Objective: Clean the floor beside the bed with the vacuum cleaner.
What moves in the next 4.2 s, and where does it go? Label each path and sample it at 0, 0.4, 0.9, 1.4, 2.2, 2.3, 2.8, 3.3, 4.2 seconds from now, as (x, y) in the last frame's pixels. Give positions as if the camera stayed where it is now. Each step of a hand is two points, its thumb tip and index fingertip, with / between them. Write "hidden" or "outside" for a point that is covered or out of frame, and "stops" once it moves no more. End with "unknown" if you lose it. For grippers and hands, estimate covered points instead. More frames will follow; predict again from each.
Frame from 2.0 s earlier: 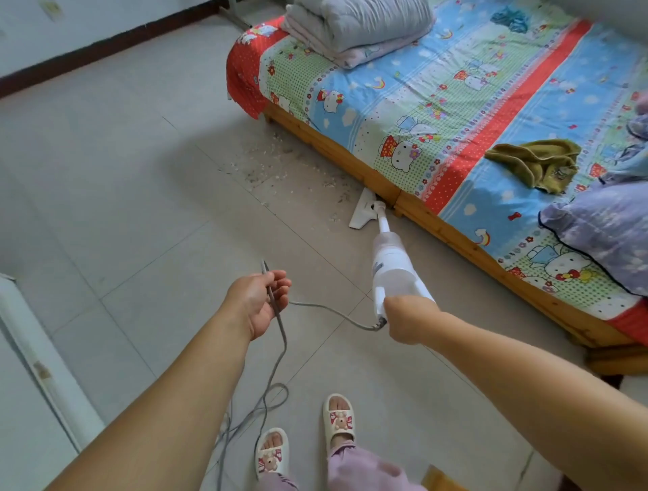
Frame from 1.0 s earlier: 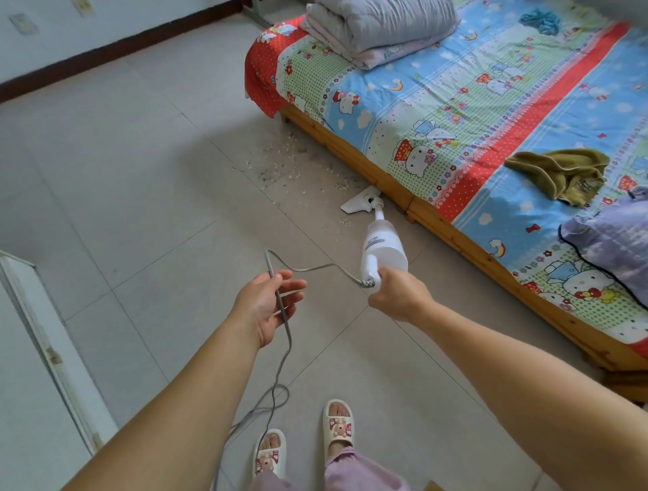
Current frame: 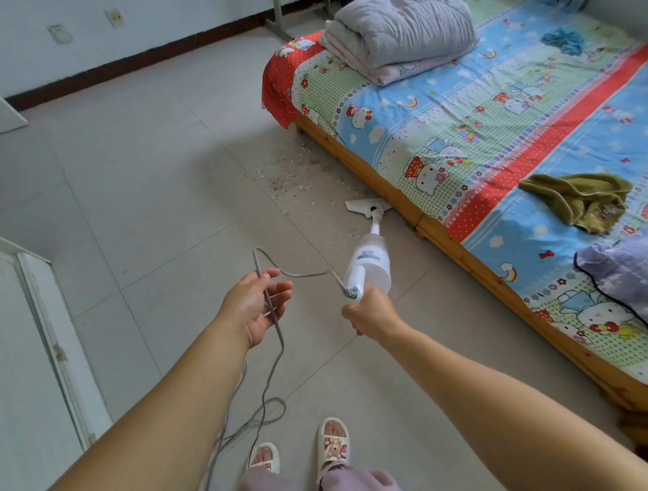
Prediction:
white stick vacuum cleaner: (371, 260) (359, 243) (323, 190) (293, 179) (305, 189) (304, 184) (300, 172) (292, 170) (321, 200)
gray power cord: (272, 312) (261, 279) (239, 221) (214, 202) (225, 209) (224, 210) (223, 207) (213, 205) (226, 229)
left hand: (265, 275)/(279, 271) (251, 240)/(264, 234) (235, 184)/(245, 178) (220, 169)/(229, 165) (230, 175)/(239, 171) (228, 178)/(238, 174) (226, 172)/(234, 168) (215, 175)/(223, 170) (228, 192)/(236, 188)
right hand: (350, 310)/(351, 305) (333, 287)/(336, 284) (301, 227)/(301, 220) (264, 220)/(264, 210) (287, 236)/(293, 233) (288, 230)/(293, 227) (291, 221)/(298, 213) (283, 215)/(287, 214) (318, 245)/(317, 241)

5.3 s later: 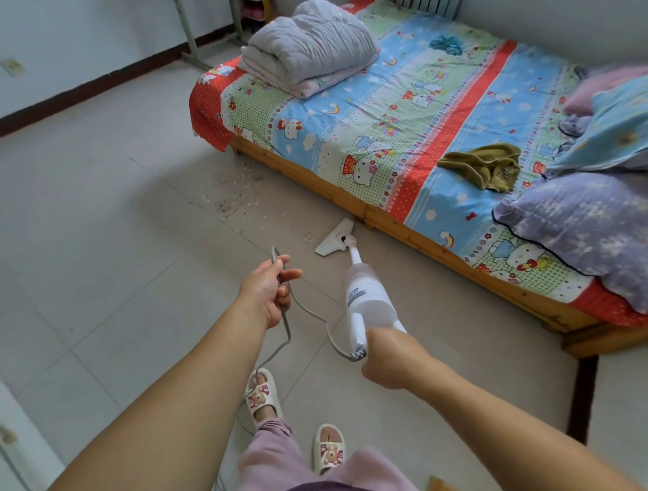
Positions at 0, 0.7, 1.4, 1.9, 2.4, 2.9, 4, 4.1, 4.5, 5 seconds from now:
white stick vacuum cleaner: (367, 294) (346, 287) (373, 290) (402, 329) (371, 344) (371, 343) (365, 311) (362, 310) (333, 322) (289, 287)
gray power cord: (282, 309) (276, 297) (279, 306) (298, 318) (291, 331) (283, 332) (270, 313) (272, 315) (245, 322) (232, 316)
left hand: (278, 262)/(289, 259) (270, 252)/(281, 250) (274, 261)/(286, 257) (294, 266)/(306, 265) (286, 275)/(297, 274) (277, 278)/(288, 277) (263, 262)/(275, 260) (265, 263)/(277, 260) (237, 270)/(246, 267) (222, 271)/(234, 269)
right hand: (372, 359)/(376, 360) (363, 348)/(363, 350) (389, 352)/(391, 353) (418, 406)/(423, 411) (379, 422)/(384, 429) (391, 428)/(395, 434) (378, 381)/(380, 386) (375, 380)/(377, 381) (336, 397)/(340, 402) (276, 350)/(286, 349)

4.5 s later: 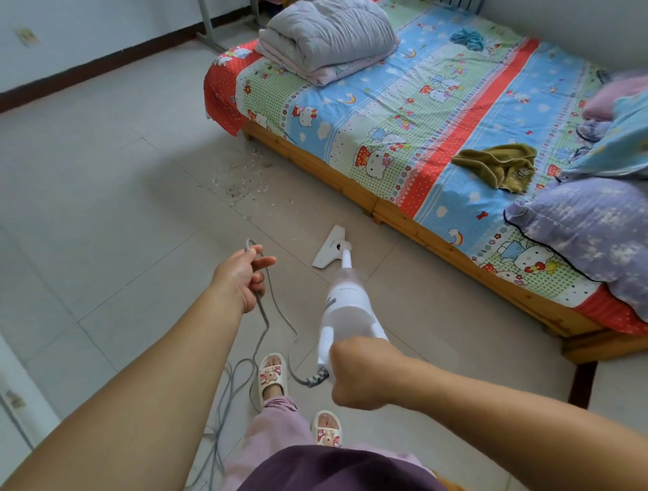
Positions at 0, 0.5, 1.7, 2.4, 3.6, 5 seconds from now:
white stick vacuum cleaner: (348, 306) (309, 268) (328, 254) (288, 234) (252, 248) (185, 187)
gray power cord: (259, 302) (246, 295) (240, 289) (220, 283) (206, 285) (163, 236)
left hand: (253, 251)/(263, 248) (238, 251)/(250, 249) (232, 244)/(244, 241) (210, 244)/(221, 240) (191, 241)/(202, 238) (147, 193)/(158, 191)
right hand: (348, 378)/(353, 382) (294, 328)/(304, 327) (346, 319)/(348, 312) (298, 289)/(300, 292) (250, 316)/(256, 310) (163, 236)/(167, 231)

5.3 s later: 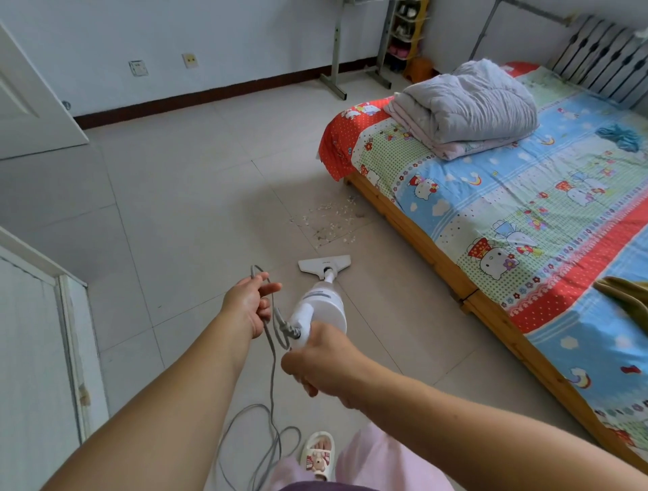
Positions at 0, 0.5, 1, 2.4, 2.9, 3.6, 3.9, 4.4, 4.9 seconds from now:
white stick vacuum cleaner: (322, 307) (313, 268) (318, 261) (378, 316) (384, 276) (392, 238) (407, 232) (414, 219) (422, 201)
gray power cord: (265, 326) (250, 321) (266, 306) (298, 318) (294, 302) (309, 273) (329, 264) (334, 258) (347, 238)
left hand: (258, 277)/(269, 276) (239, 274)/(248, 272) (255, 259)/(262, 256) (296, 266)/(306, 266) (292, 256)/(301, 255) (305, 234)/(311, 232) (325, 226)/(332, 224) (329, 220)/(335, 219) (338, 201)/(348, 199)
right hand: (285, 366)/(290, 368) (287, 307)/(290, 306) (282, 300)/(288, 294) (378, 338)/(389, 356) (388, 295)/(395, 309) (391, 263)/(402, 275) (406, 258)/(417, 267) (411, 244)/(417, 251) (419, 224)/(427, 228)

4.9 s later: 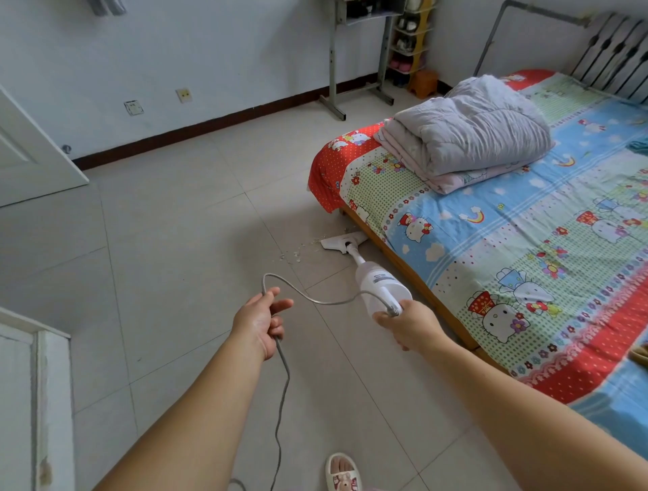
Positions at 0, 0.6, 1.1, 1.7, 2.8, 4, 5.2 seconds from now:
white stick vacuum cleaner: (380, 283) (364, 264) (358, 272) (342, 294) (334, 291) (292, 307) (236, 274)
gray power cord: (277, 342) (256, 322) (253, 309) (256, 319) (235, 329) (222, 340) (197, 333)
left hand: (270, 292)/(280, 290) (251, 277)/(259, 275) (249, 264)/(257, 262) (252, 272)/(260, 269) (226, 281)/(235, 278) (210, 292)/(219, 289) (184, 290)/(195, 286)
right hand: (376, 314)/(386, 320) (361, 301)/(371, 299) (359, 309)/(368, 308) (341, 352)/(348, 352) (332, 346)/(336, 342) (292, 370)/(292, 368) (227, 306)/(229, 307)

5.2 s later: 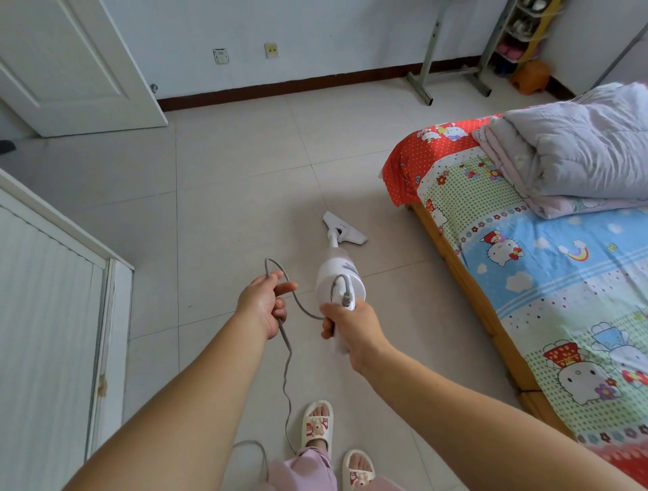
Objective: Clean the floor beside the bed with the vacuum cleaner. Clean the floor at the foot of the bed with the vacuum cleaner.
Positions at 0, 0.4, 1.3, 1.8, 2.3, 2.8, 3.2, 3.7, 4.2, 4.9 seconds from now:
white stick vacuum cleaner: (339, 278) (344, 280) (392, 226) (432, 193) (435, 226) (420, 247) (410, 196) (378, 143) (316, 80) (307, 39)
gray power cord: (280, 324) (294, 317) (324, 254) (351, 226) (359, 239) (327, 252) (325, 208) (300, 141) (263, 51) (250, 20)
left hand: (275, 276)/(285, 274) (292, 271)/(299, 270) (327, 215)/(335, 214) (351, 191)/(360, 188) (363, 201)/(372, 199) (334, 212)/(341, 211) (326, 172)/(335, 170) (297, 118)/(305, 112) (265, 12)/(274, 12) outside
right hand: (322, 309)/(328, 313) (328, 316)/(328, 319) (412, 249)/(415, 252) (457, 209)/(462, 207) (456, 253)/(459, 256) (420, 293)/(423, 292) (403, 234)/(404, 232) (347, 174)/(357, 171) (279, 96)/(279, 91) (273, 35)/(272, 31)

